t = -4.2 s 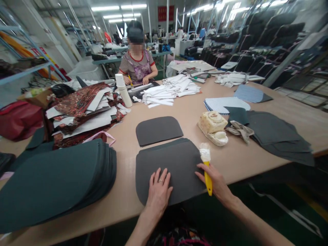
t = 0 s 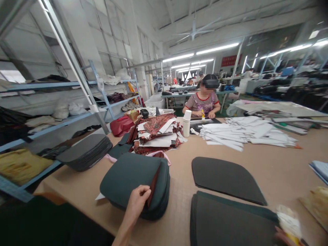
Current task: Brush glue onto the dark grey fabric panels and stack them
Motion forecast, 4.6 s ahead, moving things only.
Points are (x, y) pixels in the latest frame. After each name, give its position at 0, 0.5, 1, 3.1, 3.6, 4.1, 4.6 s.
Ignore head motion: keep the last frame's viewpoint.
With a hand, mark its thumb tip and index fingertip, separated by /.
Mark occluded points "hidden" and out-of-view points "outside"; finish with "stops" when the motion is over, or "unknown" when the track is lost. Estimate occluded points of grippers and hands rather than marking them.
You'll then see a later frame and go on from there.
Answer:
yellow-handled glue brush: (292, 234) (169, 171) (198, 170) (204, 168) (203, 154) (207, 145) (228, 150)
dark green fabric panel: (131, 179) (137, 164) (144, 176) (248, 241) stops
left hand: (151, 188)/(151, 193) (162, 188)/(162, 184) (157, 220)/(173, 208) unknown
right hand: (267, 223)/(258, 205) (155, 175)/(162, 168) (189, 178)/(190, 167) (200, 169)/(200, 170) (199, 153)/(199, 155) (204, 146)/(204, 146) (226, 151)/(224, 151)

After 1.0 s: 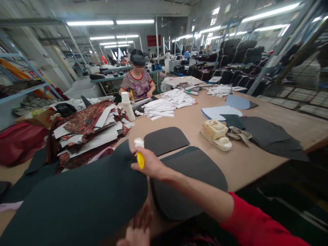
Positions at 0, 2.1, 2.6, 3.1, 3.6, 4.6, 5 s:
yellow-handled glue brush: (140, 154) (151, 145) (148, 134) (150, 125) (164, 122) (190, 128) (185, 126)
dark green fabric panel: (77, 204) (188, 181) stops
right hand: (133, 168)/(131, 157) (148, 148)/(148, 149) (144, 135)/(145, 136) (147, 126)/(147, 127) (163, 123)/(162, 124) (187, 128)/(187, 130) (180, 127)/(180, 129)

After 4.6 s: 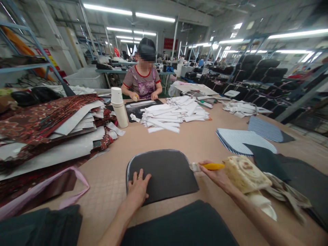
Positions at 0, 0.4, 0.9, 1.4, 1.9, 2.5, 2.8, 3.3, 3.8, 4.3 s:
yellow-handled glue brush: (207, 167) (203, 171) (147, 195) (183, 185) (225, 172) (228, 183) (236, 176) (290, 187) outside outside
dark grey fabric panel: (162, 175) (162, 175) (162, 175) (162, 175) (162, 175) (162, 175) (160, 166) (215, 179) (244, 238) outside
left hand: (142, 198)/(150, 177) (138, 184)/(143, 174) (132, 185)/(134, 175) (131, 188)/(136, 176) (165, 204)/(168, 179) (164, 197)/(166, 192) (156, 182)/(160, 181) (174, 214)/(182, 205) unknown
right hand: (200, 167)/(200, 167) (193, 174)/(191, 172) (139, 197)/(143, 200) (178, 185)/(182, 190) (218, 171)/(219, 175) (217, 180)/(217, 180) (224, 173)/(217, 167) (258, 188)/(253, 172) outside outside

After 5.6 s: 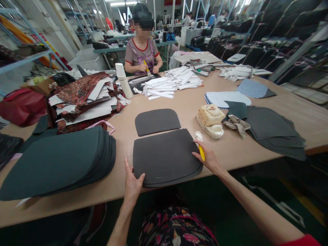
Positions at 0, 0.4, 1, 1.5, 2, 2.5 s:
yellow-handled glue brush: (200, 147) (200, 147) (200, 147) (193, 152) (190, 157) (192, 158)
right hand: (193, 152)/(193, 141) (194, 152)/(193, 142) (195, 153)/(193, 143) (187, 158)/(186, 152) (185, 160)/(182, 156) (190, 162)/(185, 159)

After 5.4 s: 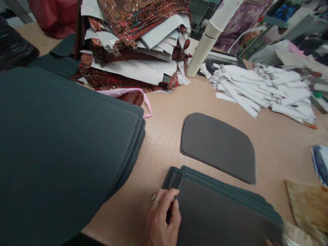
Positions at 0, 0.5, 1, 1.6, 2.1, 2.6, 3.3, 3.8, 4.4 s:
left hand: (171, 201)/(179, 193) (172, 200)/(179, 191) (210, 211)/(217, 192) (210, 206)/(220, 189) (285, 230)/(290, 222) (294, 227)/(290, 222) (292, 222)/(273, 192) (295, 221)/(275, 188) (283, 215)/(274, 186)

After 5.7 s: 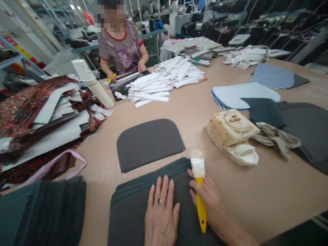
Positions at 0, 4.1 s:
yellow-handled glue brush: (200, 188) outside

